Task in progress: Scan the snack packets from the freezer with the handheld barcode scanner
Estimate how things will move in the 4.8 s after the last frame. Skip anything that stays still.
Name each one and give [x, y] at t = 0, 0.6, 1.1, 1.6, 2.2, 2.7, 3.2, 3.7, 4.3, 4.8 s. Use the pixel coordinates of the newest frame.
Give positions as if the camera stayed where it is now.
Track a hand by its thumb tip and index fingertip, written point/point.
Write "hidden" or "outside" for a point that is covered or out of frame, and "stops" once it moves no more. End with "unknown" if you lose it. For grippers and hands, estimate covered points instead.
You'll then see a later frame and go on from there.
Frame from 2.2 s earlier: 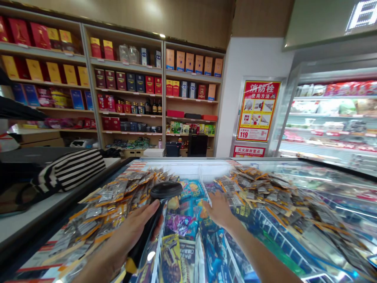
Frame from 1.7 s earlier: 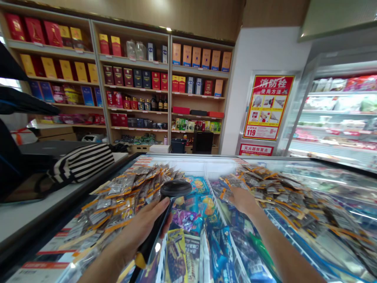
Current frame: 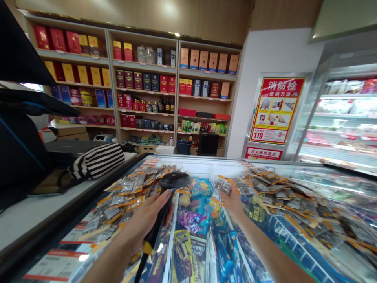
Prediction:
black and yellow barcode scanner: [166, 200] [161, 196] [170, 203] [173, 207] [177, 212] [178, 213] [160, 197] [163, 197] [171, 205] [171, 205]
clear snack packet with orange edge: [223, 186] [181, 182] hidden hidden hidden hidden hidden hidden hidden hidden
clear snack packet with orange edge: hidden hidden [235, 185] [230, 188] [226, 186] [221, 184] [206, 184] hidden hidden hidden
left hand: [171, 191]/[173, 208] [168, 188]/[168, 201] [174, 192]/[175, 210] [177, 197]/[178, 218] [180, 200]/[184, 222] [181, 203]/[184, 219] [167, 187]/[168, 203] [169, 187]/[171, 198] [175, 194]/[176, 212] [174, 195]/[176, 215]
right hand: [222, 190]/[223, 183] [185, 177]/[186, 175] [232, 193]/[233, 191] [233, 192]/[235, 192] [228, 188]/[229, 186] [222, 188]/[224, 186] [207, 184]/[208, 179] [197, 178]/[203, 175] [225, 184]/[227, 183] [226, 185]/[227, 187]

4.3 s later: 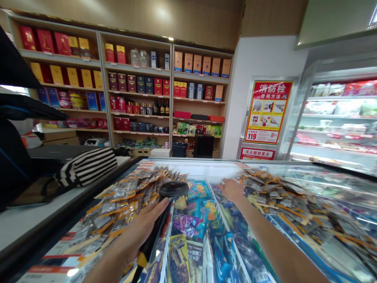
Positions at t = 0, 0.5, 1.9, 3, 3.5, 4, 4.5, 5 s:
black and yellow barcode scanner: [164, 210] [165, 210] [167, 214] [163, 209] [164, 213] [161, 233] [161, 275] outside
clear snack packet with orange edge: hidden hidden hidden hidden [221, 209] [221, 223] [219, 198] [220, 198]
left hand: [169, 198]/[170, 216] [168, 199]/[170, 220] [170, 203]/[173, 219] [168, 198]/[169, 210] [170, 200]/[172, 214] [168, 216]/[172, 229] [164, 248]/[173, 269] [174, 256]/[185, 278]
right hand: [221, 185]/[223, 184] [221, 186]/[222, 189] [218, 189]/[220, 186] [255, 189]/[257, 184] [228, 204]/[228, 209] [221, 218]/[224, 222] [223, 202]/[220, 193] [220, 204]/[218, 194]

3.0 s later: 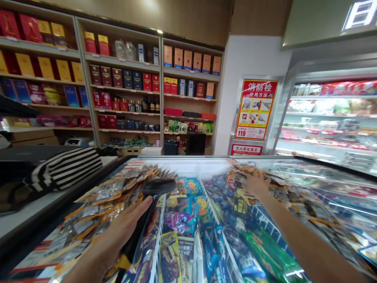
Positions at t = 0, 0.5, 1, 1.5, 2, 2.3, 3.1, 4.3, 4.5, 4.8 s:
black and yellow barcode scanner: [148, 209] [150, 214] [146, 234] [144, 277] outside [158, 281] [101, 263] [156, 263] [158, 267] [155, 277]
clear snack packet with orange edge: hidden [210, 204] [210, 218] [208, 194] [209, 194] [209, 195] [167, 202] hidden hidden hidden
left hand: [154, 198]/[156, 210] [155, 200]/[159, 214] [153, 216]/[158, 229] [147, 249]/[157, 269] [157, 257]/[169, 276] [165, 253]/[173, 276] [111, 246]/[116, 258] [163, 240]/[171, 254] [164, 245]/[177, 251] [161, 248]/[175, 257]
right hand: [242, 184]/[244, 178] [217, 199]/[218, 204] [210, 213]/[213, 217] [211, 198]/[209, 189] [209, 200]/[207, 191] [210, 200]/[208, 191] [178, 189]/[184, 184] [216, 203]/[215, 198] [215, 198]/[216, 191] [214, 198]/[216, 191]

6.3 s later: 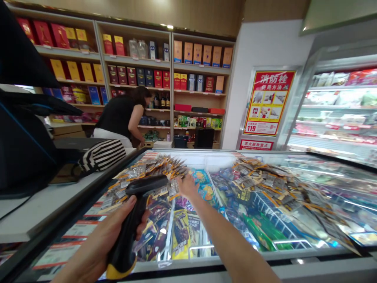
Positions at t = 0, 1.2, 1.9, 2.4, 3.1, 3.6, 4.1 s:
black and yellow barcode scanner: [136, 211] [158, 214] [161, 216] [141, 205] [156, 195] [158, 201] [151, 207]
clear snack packet with orange edge: hidden [213, 190] [204, 182] hidden hidden hidden hidden
clear snack packet with orange edge: hidden hidden hidden hidden [237, 176] [216, 192] [209, 182]
left hand: [141, 201]/[147, 207] [161, 199]/[167, 210] [165, 201]/[172, 214] [146, 193]/[150, 201] [161, 186]/[164, 192] [162, 190]/[165, 199] [156, 194]/[160, 203]
right hand: [179, 178]/[187, 175] [213, 187]/[215, 185] [206, 181]/[209, 180] unknown

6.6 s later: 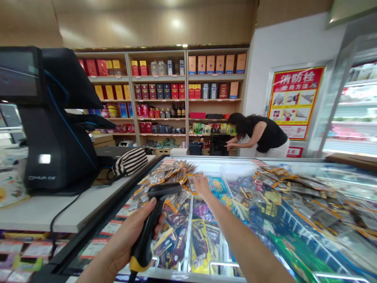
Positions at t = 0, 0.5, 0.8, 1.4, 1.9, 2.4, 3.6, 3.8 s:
black and yellow barcode scanner: [154, 214] [182, 210] [180, 210] [173, 214] [173, 220] [181, 214] [182, 212] [183, 212]
clear snack packet with orange edge: hidden [241, 196] [234, 194] [221, 182] [214, 187] [215, 188] [215, 185] [216, 184]
left hand: [159, 201]/[162, 214] [185, 198]/[190, 210] [184, 198]/[188, 206] [176, 202]/[181, 216] [174, 205]/[181, 225] [181, 202]/[190, 213] [182, 197]/[192, 211] [182, 196]/[192, 209]
right hand: [195, 178]/[197, 174] [246, 195]/[245, 197] [239, 196]/[239, 200] [223, 185]/[224, 178] [215, 190]/[216, 183] [216, 192]/[215, 185] [214, 191]/[214, 182] [215, 191]/[215, 181]

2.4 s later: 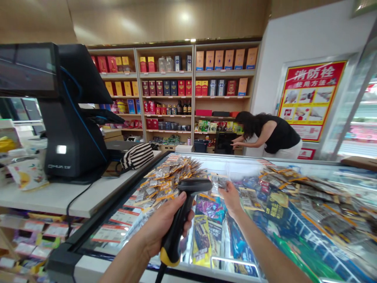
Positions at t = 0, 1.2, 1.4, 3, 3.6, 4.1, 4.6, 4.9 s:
black and yellow barcode scanner: [184, 208] [186, 205] [187, 205] [162, 207] [178, 207] [183, 211] [150, 226] [123, 234]
clear snack packet with orange edge: hidden hidden hidden [249, 197] [249, 197] [248, 198] [206, 184] [181, 180]
left hand: [185, 195]/[193, 207] [186, 190]/[196, 205] [186, 190]/[195, 203] [165, 194]/[170, 207] [182, 196]/[187, 207] [186, 199]/[192, 212] [152, 210]/[162, 220] [126, 211]/[143, 219]

